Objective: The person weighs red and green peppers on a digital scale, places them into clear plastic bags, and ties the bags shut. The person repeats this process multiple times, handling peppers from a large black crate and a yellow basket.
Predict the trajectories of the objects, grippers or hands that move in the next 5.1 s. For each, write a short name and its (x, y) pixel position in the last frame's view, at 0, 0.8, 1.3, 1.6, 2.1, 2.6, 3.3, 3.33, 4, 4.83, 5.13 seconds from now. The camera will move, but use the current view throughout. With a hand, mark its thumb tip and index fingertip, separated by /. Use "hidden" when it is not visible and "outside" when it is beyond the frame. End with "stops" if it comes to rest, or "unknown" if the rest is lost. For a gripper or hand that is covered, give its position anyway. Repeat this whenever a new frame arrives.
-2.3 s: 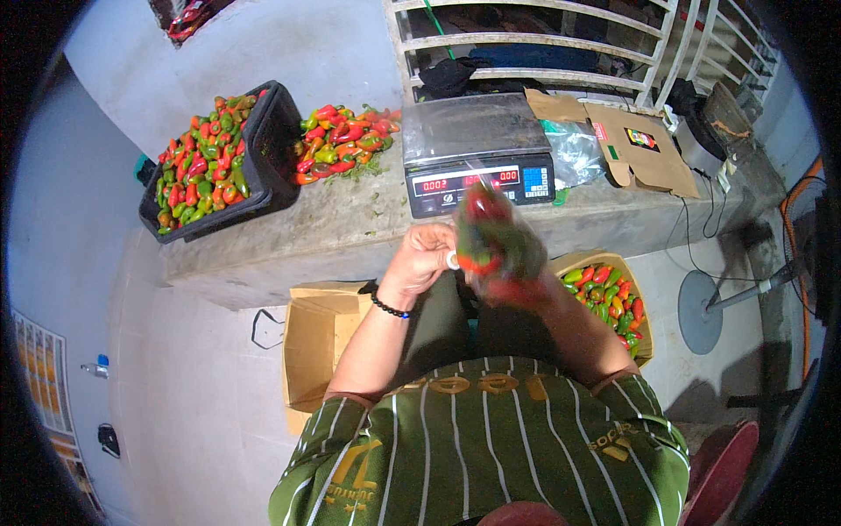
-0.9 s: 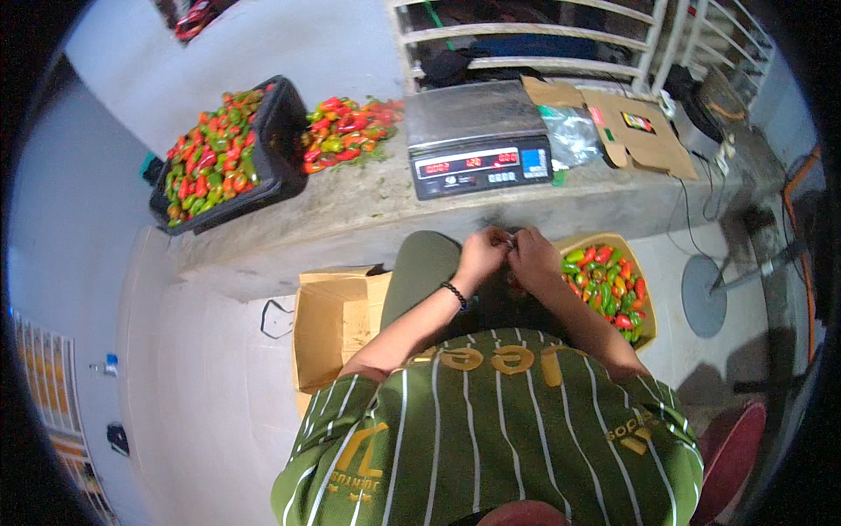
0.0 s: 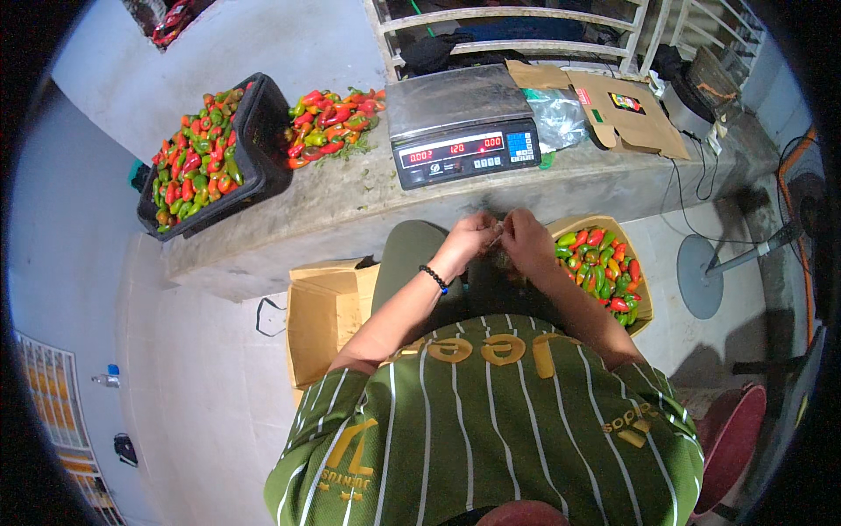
right hand: (506, 230)/(510, 223) (508, 232)/(510, 226) (501, 237)/(504, 231) (503, 239)/(506, 230) (500, 241)/(504, 235) (499, 242)/(500, 232) (500, 241)/(502, 231) (499, 240)/(501, 232) (491, 241)/(498, 233) (500, 235)/(503, 230) (502, 240)/(506, 233)

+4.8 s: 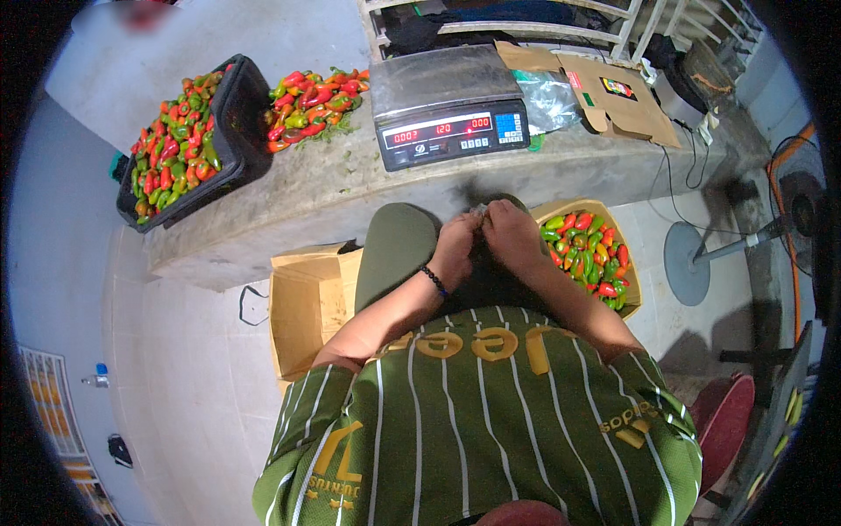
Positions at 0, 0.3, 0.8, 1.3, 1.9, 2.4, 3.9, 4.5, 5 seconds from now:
clear plastic bag of peppers: (481, 243) (480, 243) (497, 249) (496, 250) (500, 246) (504, 245) (334, 263) hidden hidden
left hand: (480, 217)/(491, 218) (480, 213)/(488, 215) (490, 226)/(494, 213) (491, 230)/(494, 215) (492, 223)/(490, 213) (493, 233)/(489, 216) (301, 258)/(308, 257) (323, 286)/(318, 291) (409, 270)/(400, 243)
right hand: (488, 219)/(492, 214) (491, 224)/(495, 217) (495, 221)/(504, 215) (502, 225)/(509, 220) (499, 217)/(500, 212) (507, 206)/(505, 209) (494, 217)/(495, 200) (585, 217)/(592, 218) (560, 246)/(570, 232)

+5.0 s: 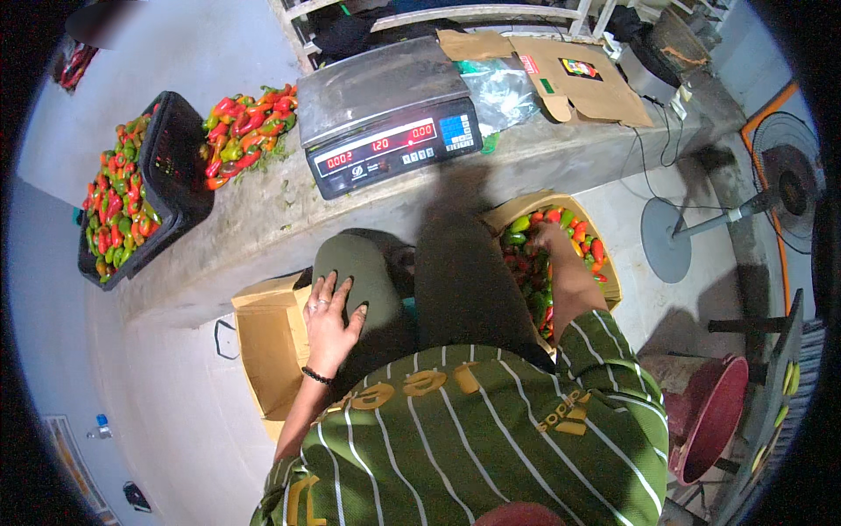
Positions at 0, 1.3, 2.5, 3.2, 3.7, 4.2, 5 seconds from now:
curved red and green pepper: hidden hidden (369, 69) (356, 86) stops
pointed bright green pepper: hidden hidden (392, 44) (404, 56) stops
large green pepper with orange patch: hidden hidden (366, 97) (375, 85) (382, 75) (388, 78) (388, 78)
left hand: (361, 310)/(347, 283) (366, 309)/(354, 281) (441, 232)/(424, 213) (437, 229)/(426, 214) (443, 225)/(438, 217) (439, 229)/(435, 221) (439, 235)/(435, 229)
right hand: (530, 244)/(539, 227) (541, 263)/(545, 248) (390, 73)/(381, 53) (308, 107)/(300, 95) (383, 66)/(388, 51) (415, 32)/(429, 23) (529, 124)/(547, 116)

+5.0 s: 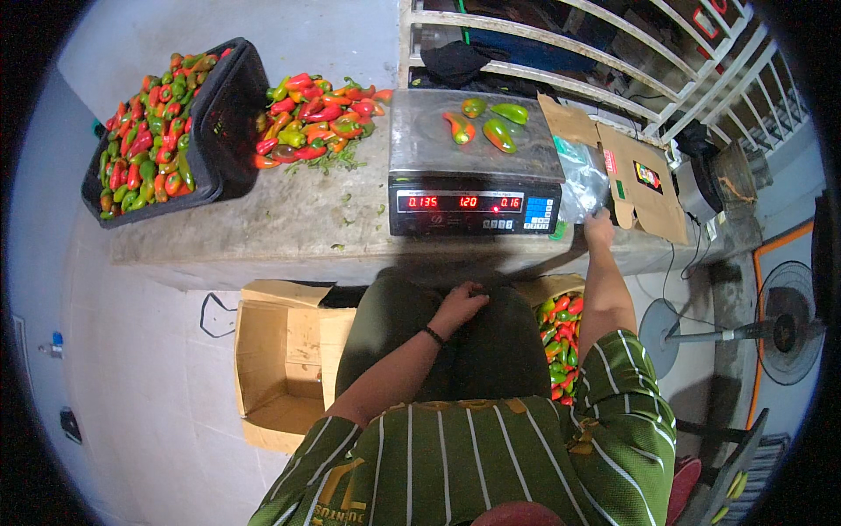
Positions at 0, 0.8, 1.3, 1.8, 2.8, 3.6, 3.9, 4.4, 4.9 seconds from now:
tapered orange and green pepper: hidden hidden hidden (546, 154) (514, 141) stops
green pepper with orange side: hidden hidden hidden hidden hidden hidden hidden (578, 223) (569, 180)
right hand: (587, 215)/(603, 211) (526, 354)/(547, 337) (549, 344)/(551, 338) (549, 164)/(550, 142) (565, 296)/(576, 287) (550, 356)/(557, 352) (573, 359)/(574, 360) (585, 236)/(586, 216) (583, 181)/(579, 168)

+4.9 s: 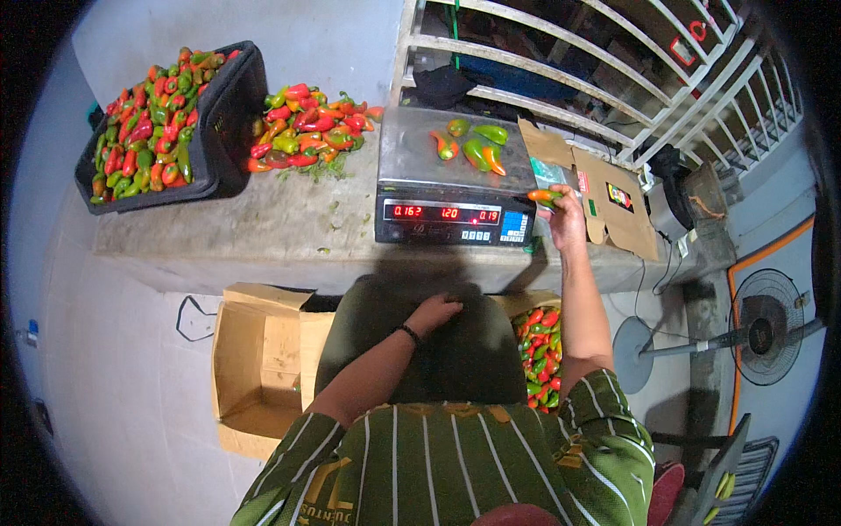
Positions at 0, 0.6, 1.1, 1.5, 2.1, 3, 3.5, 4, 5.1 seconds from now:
tapered orange and green pepper: (494, 159) (494, 159) (494, 159) (494, 159) (494, 159) (546, 261) hidden hidden hidden
stubby dark green and red pepper: hidden hidden hidden (544, 187) (510, 156) (514, 163) stops
right hand: (556, 197)/(553, 185) (541, 352)/(542, 348) (517, 344)/(517, 339) (556, 195)/(555, 189) (505, 162)/(519, 143) (542, 270)/(552, 254) (514, 362)/(517, 356) (519, 355)/(526, 347) (494, 145)/(475, 129)

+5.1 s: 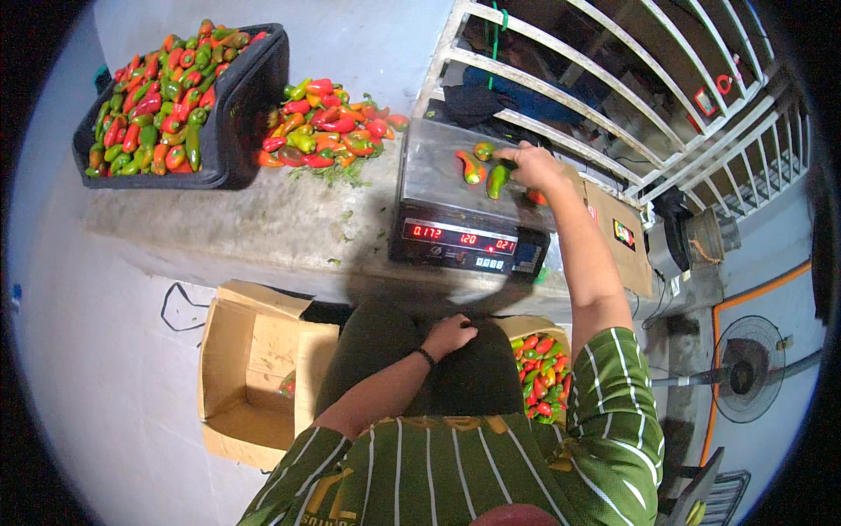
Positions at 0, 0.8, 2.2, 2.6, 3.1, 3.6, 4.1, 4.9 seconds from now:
pointed bright green pepper: hidden (511, 156) (561, 167) (540, 350) hidden hidden hidden hidden
empty clear plastic bag: (557, 249) (557, 249) (557, 249) (557, 249) (557, 249) (578, 247) (576, 286) (568, 274)
left hand: (474, 332)/(465, 324) (478, 332)/(471, 324) (474, 332)/(467, 325) (470, 330)/(465, 322) (464, 329)/(458, 323) (462, 331)/(457, 324) (471, 335)/(459, 294) (458, 333)/(451, 322)
right hand: (520, 175)/(503, 156) (519, 168)/(508, 145) (572, 181)/(572, 165) (554, 351)/(548, 346) (545, 354)/(548, 357) (591, 237)/(596, 238) (530, 260)/(531, 259) (553, 234)/(546, 235)

